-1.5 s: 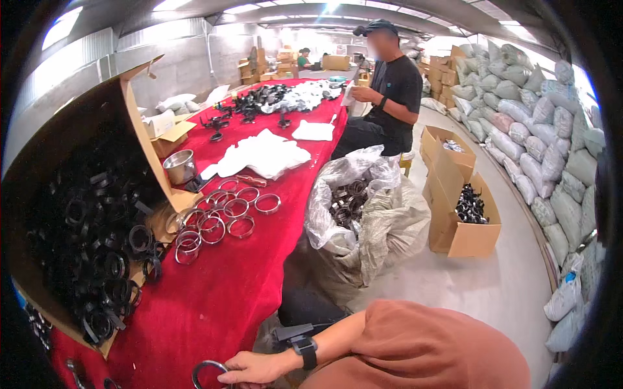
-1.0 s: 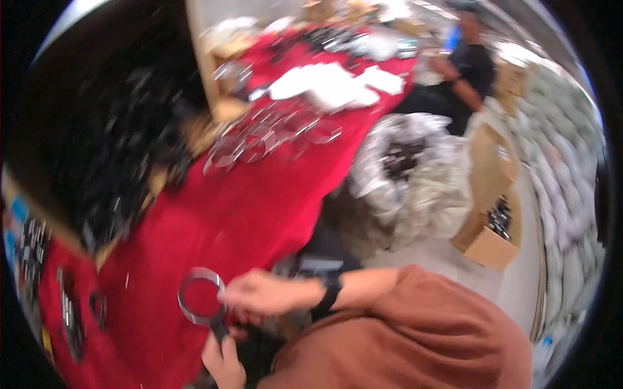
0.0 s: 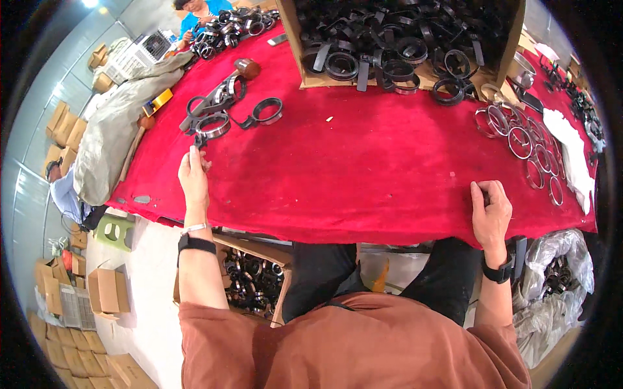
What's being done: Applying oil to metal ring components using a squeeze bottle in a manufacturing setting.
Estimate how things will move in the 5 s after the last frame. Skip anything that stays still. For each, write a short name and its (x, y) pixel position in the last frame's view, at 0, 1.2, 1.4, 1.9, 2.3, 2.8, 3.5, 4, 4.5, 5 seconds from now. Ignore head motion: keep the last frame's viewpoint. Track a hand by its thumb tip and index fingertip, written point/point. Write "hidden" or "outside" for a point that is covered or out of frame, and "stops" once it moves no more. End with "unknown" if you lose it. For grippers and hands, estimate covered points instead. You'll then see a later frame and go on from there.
black plastic holder with steel band: (210, 127) (220, 123) (215, 129) (216, 130) (212, 125) (160, 58) (211, 135) (208, 136) (156, 65) (218, 133)
black plastic holder with steel band: (266, 112) (266, 112) (266, 112) (266, 112) (266, 112) (266, 112) (266, 112) (266, 112) (266, 112) (248, 106)
left hand: (192, 148)/(203, 153) (226, 154)/(218, 157) (219, 155)/(209, 158) (219, 160)/(208, 158) (210, 156)/(201, 157) (159, 89)/(166, 102) (218, 162)/(211, 167) (216, 165)/(206, 167) (163, 101)/(156, 105) (220, 164)/(214, 166)

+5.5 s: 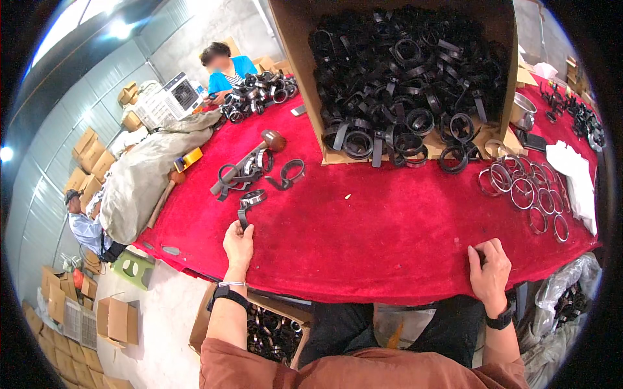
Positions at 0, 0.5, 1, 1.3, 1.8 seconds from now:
black plastic holder with steel band: (291, 174) (291, 174) (291, 174) (302, 173) (272, 187)
left hand: (251, 225)/(244, 222) (248, 217)/(235, 209) (277, 190)/(277, 180) (284, 199)/(281, 196) (262, 215)/(259, 215)

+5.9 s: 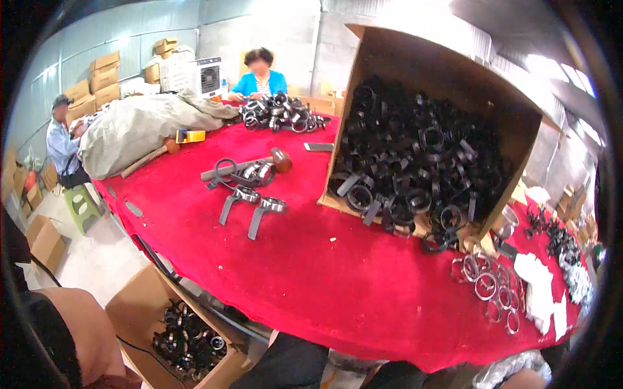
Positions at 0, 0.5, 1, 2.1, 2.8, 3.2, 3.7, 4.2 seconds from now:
left hand: (157, 317)/(156, 296) (174, 297)/(176, 270) (292, 270)/(312, 233) (327, 277)/(326, 258) (325, 277)/(325, 257) (313, 280)/(321, 258) (315, 279)/(320, 261) (423, 267)/(422, 242)

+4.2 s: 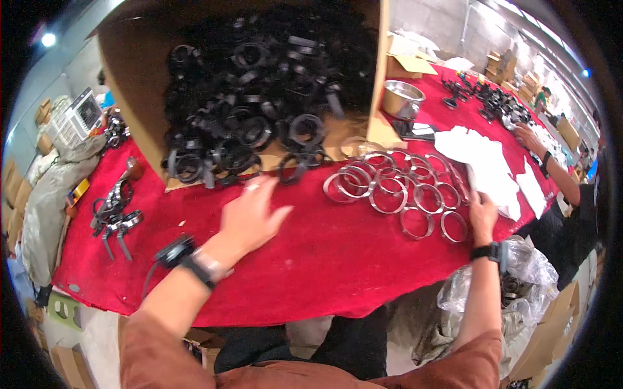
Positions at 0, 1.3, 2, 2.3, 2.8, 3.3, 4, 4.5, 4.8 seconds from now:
black plastic holder with steel band: (129, 222) (144, 215) (131, 214) stops
plain black plastic ring holder: (291, 168) (291, 168) (260, 183) (226, 227) (235, 219) (216, 213) (234, 202) stops
shiny steel ring: (352, 182) (352, 182) (352, 182) (352, 182) (356, 184) (282, 227) stops
thin-framed eyeglasses: (458, 181) (458, 181) (458, 181) (458, 181) (458, 181) (458, 181) (456, 177) (470, 175) (415, 179)
left hand: (284, 212)/(270, 183) (142, 233)/(137, 225) (164, 248)/(168, 236) (222, 222)/(242, 220) (203, 197)/(248, 213) (206, 233)/(232, 208) (214, 225)/(212, 195) (204, 213)/(202, 193) (220, 238)/(221, 218)
right hand: (474, 192)/(477, 193) (340, 168)/(338, 143) (267, 207)/(281, 201) (240, 273)/(248, 261) (352, 196)/(361, 193) (296, 248)/(295, 234) (459, 187)/(467, 195) (471, 183)/(477, 196) (425, 203)/(424, 215)

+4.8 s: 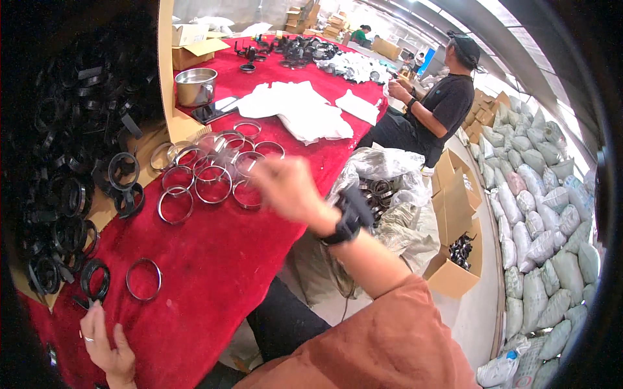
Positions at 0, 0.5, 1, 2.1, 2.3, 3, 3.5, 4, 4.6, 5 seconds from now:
plain black plastic ring holder: (94, 281) (94, 281) (94, 281) (94, 281) (94, 281) (94, 281) (94, 281) (94, 281) (77, 268) (63, 285)
shiny steel ring: (143, 279) (143, 279) (143, 279) (143, 279) (143, 279) (143, 279) (143, 279) (143, 279) (138, 279) (101, 275)
thin-framed eyeglasses: (229, 156) (191, 334) (183, 336) hidden hidden hidden hidden hidden hidden hidden
left hand: (111, 327)/(97, 307) (157, 342)/(156, 332) (127, 329)/(130, 334) outside unknown
right hand: (250, 172)/(256, 182) (191, 317)/(194, 319) (197, 326)/(202, 318) (286, 375)/(281, 376) outside unknown

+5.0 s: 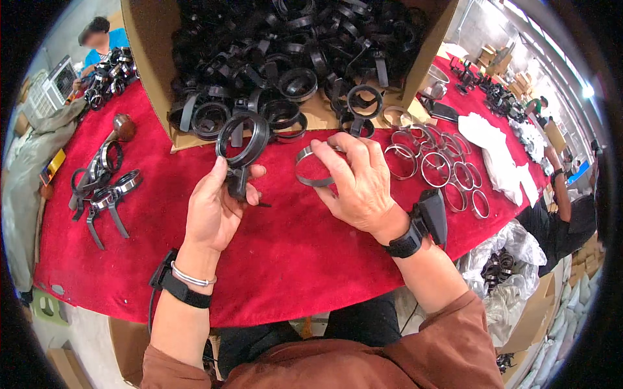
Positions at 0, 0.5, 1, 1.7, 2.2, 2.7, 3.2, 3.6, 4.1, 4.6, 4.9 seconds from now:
plain black plastic ring holder: (241, 142) (242, 148) (255, 159) (254, 154) (255, 163) (268, 170) (260, 156) (266, 159) (285, 161) (270, 150) (271, 153)
shiny steel ring: (315, 166) (329, 169) (340, 208) (318, 182) (334, 173) (330, 198) (332, 196) (333, 195) (354, 165) (354, 170) (350, 169)
left hand: (215, 159)/(246, 156) (229, 176)/(244, 168) (225, 164)/(256, 155) (233, 165)/(241, 138) (241, 169)/(246, 141) (244, 169)/(257, 151) (247, 173)/(237, 138) (245, 171)/(247, 143) (283, 201)/(268, 159) (249, 188)/(223, 166) (133, 211)/(124, 218)
right hand: (325, 186)/(316, 143) (321, 193)/(342, 139) (364, 215)/(348, 168) (336, 196)/(319, 159) (344, 187)/(333, 154) (342, 225)/(330, 169) (329, 220)/(333, 171) (331, 221)/(333, 167) (346, 186)/(359, 142) (345, 181)/(353, 149) (345, 181)/(351, 155)

